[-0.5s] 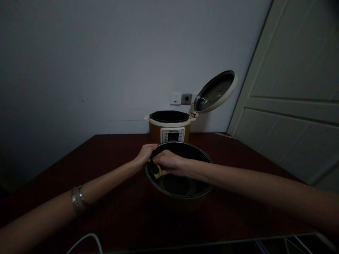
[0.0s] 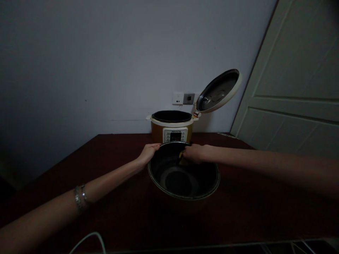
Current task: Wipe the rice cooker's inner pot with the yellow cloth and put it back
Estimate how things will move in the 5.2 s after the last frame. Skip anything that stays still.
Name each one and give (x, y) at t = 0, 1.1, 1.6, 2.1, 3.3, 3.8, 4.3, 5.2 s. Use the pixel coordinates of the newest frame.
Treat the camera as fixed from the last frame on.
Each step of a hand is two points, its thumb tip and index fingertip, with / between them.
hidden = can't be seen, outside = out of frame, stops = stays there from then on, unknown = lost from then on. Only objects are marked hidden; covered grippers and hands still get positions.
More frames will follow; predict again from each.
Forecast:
yellow cloth with dark trim: (183, 157) hidden (162, 176) (171, 151) (169, 181) (166, 154) (178, 163) (202, 181)
right hand: (190, 164)/(188, 165) (190, 174)/(187, 176) (168, 185)/(163, 191) (183, 155)/(181, 158) (168, 183)/(166, 181) (174, 150)/(174, 154) (192, 189)/(190, 193) (197, 189)/(198, 191)

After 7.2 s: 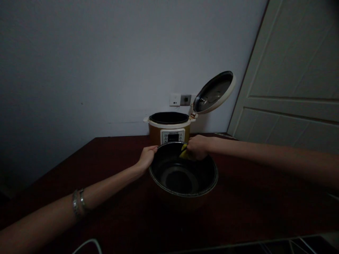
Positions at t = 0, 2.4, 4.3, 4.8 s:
yellow cloth with dark trim: (185, 152) (180, 171) hidden hidden
right hand: (196, 156)/(194, 153) (162, 167)/(163, 167) unknown

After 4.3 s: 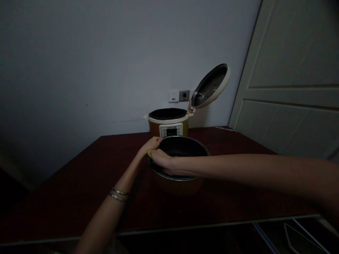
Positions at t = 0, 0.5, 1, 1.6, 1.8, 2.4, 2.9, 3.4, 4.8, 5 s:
yellow cloth with dark trim: hidden hidden (199, 165) (197, 168) (196, 169) (194, 143) (196, 146) (195, 146) (165, 143) (157, 145)
left hand: (163, 140)/(163, 146) (162, 140)/(163, 144) (163, 140)/(162, 143) (163, 139)/(163, 143) (163, 139)/(164, 143) (164, 140)/(160, 143) (203, 145)/(214, 143) (202, 148)/(210, 146) (167, 142)/(172, 138) (160, 143)/(161, 142)

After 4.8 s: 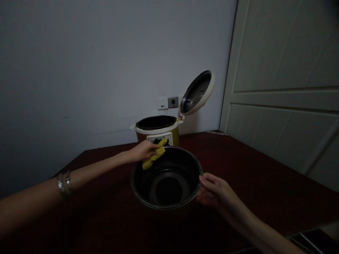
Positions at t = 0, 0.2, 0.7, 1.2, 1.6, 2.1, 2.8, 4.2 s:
gold rice cooker inner pot: (167, 186) (167, 185) (169, 187) (167, 187) (167, 187) (168, 198) (168, 198) (163, 189)
yellow cloth with dark trim: (154, 155) (145, 159) (139, 188) (167, 215) (199, 202) (194, 168) (239, 153) (212, 160)
left hand: (156, 154)/(162, 149) (147, 157)/(149, 155) (139, 178)/(133, 186) (166, 203)/(163, 205) (205, 189)/(195, 189) (197, 157)/(196, 152) (202, 148)/(207, 135) (140, 183)/(136, 199)
right hand: (196, 176)/(200, 184) (196, 177)/(200, 184) (196, 180)/(200, 184) (195, 181)/(200, 183) (205, 175)/(194, 181) (223, 163)/(223, 168) (232, 162)/(232, 153) (208, 161)/(213, 146)

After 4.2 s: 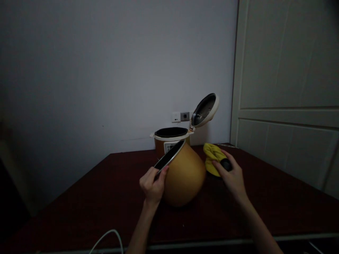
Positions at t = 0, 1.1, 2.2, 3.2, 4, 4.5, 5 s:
gold rice cooker inner pot: (180, 174) (175, 177) (174, 177) (177, 189) (180, 196) (185, 187) (178, 178)
yellow cloth with dark trim: (217, 160) (181, 160) (172, 166) (196, 150) (207, 152) (201, 153) (196, 169)
left hand: (165, 168)/(162, 179) (149, 173)/(151, 180) (150, 177)/(151, 187) (136, 185)/(137, 195) unknown
right hand: (213, 160)/(218, 150) (179, 164)/(173, 149) (164, 186)/(158, 163) (196, 149)/(192, 153) (197, 140)/(197, 146) (188, 147)/(200, 151) (185, 170)/(194, 143)

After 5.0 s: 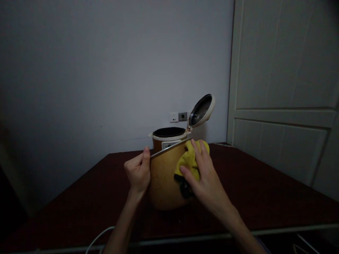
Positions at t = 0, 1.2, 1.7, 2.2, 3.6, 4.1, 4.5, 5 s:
gold rice cooker inner pot: (174, 175) (173, 172) (172, 178) (176, 196) (177, 176) (180, 180) (174, 186) (178, 178)
yellow cloth with dark trim: (190, 167) (183, 175) (208, 172) hidden (179, 168) (184, 180) (186, 182) (187, 183)
left hand: (147, 150)/(141, 171) (150, 157)/(146, 177) (147, 160)/(141, 179) (134, 155)/(133, 175) (150, 153)/(155, 169) (144, 153)/(148, 171) (135, 158)/(141, 177) (150, 152)/(151, 170)
right hand: (180, 168)/(189, 142) (173, 188)/(174, 164) (207, 168)/(204, 152) unknown

